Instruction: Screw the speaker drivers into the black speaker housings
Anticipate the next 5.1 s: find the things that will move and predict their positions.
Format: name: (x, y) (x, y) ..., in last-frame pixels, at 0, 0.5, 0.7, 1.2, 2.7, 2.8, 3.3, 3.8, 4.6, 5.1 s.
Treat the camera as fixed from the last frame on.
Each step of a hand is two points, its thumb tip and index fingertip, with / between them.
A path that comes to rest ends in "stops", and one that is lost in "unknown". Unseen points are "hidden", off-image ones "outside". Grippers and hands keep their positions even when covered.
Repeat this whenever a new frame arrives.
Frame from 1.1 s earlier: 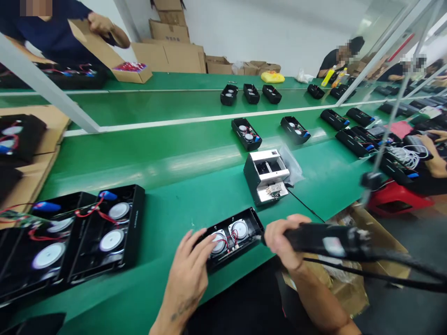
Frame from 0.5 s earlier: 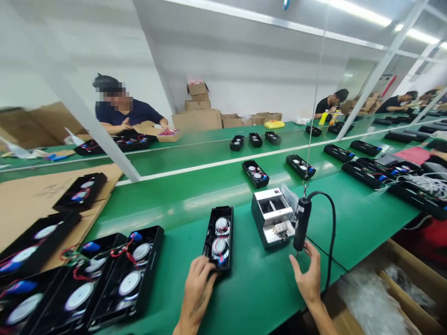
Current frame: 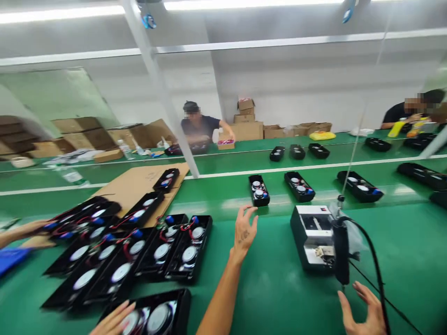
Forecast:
black electric screwdriver: (341, 251) (341, 251) (341, 251) (341, 251) (341, 251) (341, 251) (341, 251) (341, 251) (388, 254) (358, 233)
black speaker housing with two drivers: (191, 248) (195, 246) (223, 257) (240, 271) (273, 294) (273, 296) (273, 281) (272, 276) (272, 292) (278, 287)
left hand: (254, 215)/(254, 209) (204, 264)/(208, 249) (246, 274)/(249, 259) (210, 279)/(214, 270) (254, 316)/(259, 309) (254, 319)/(261, 310) (262, 307)/(262, 300) (263, 300)/(261, 295) (262, 303)/(263, 309) (270, 303)/(269, 306)
right hand: (339, 294)/(355, 283) (315, 301)/(318, 289) (272, 311)/(280, 277) (257, 309)/(254, 272) (278, 316)/(267, 318) (277, 318)/(267, 319) (271, 303)/(264, 293) (264, 297)/(258, 285) (347, 245)/(358, 240) (330, 231)/(340, 226)

